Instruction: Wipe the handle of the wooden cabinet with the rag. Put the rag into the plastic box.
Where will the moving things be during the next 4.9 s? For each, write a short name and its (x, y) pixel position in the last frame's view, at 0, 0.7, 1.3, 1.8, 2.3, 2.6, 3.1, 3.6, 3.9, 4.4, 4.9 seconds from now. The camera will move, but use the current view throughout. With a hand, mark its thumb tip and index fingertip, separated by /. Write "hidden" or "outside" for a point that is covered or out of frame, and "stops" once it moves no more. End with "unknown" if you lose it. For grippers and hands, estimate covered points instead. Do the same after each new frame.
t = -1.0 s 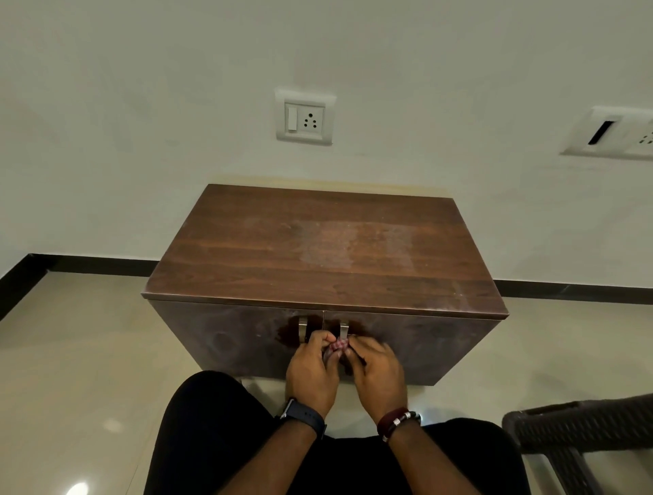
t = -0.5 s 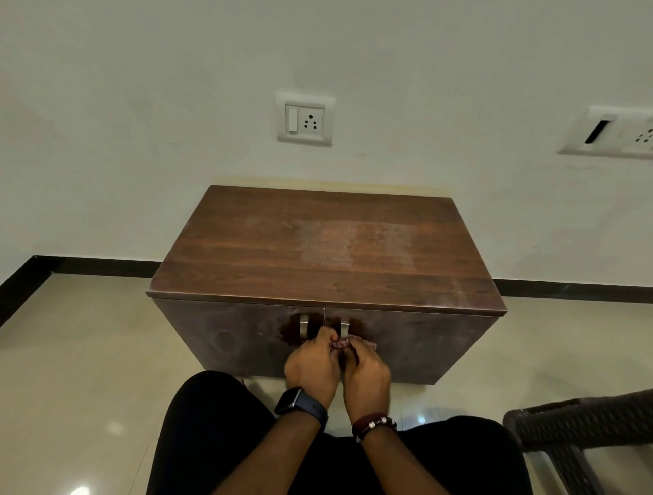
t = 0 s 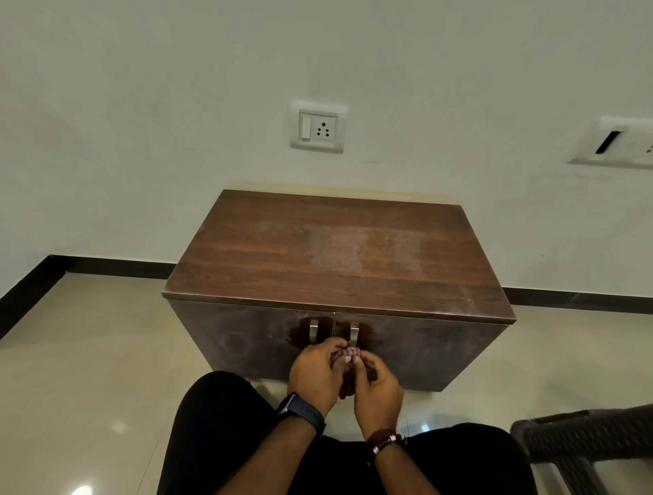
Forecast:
red checkered rag: (348, 355) (359, 342) (379, 316) (437, 271) (487, 248) (594, 241) outside outside outside outside outside
left hand: (347, 352)/(345, 338) (350, 339)/(358, 328) (352, 278)/(356, 278) (400, 251)/(398, 248) (444, 200)/(446, 210) (542, 204)/(525, 209) outside outside outside outside outside
right hand: (356, 358)/(354, 352) (365, 349)/(373, 345) (395, 309)/(393, 299) (484, 241)/(481, 239) (547, 232)/(536, 219) outside outside outside outside outside outside

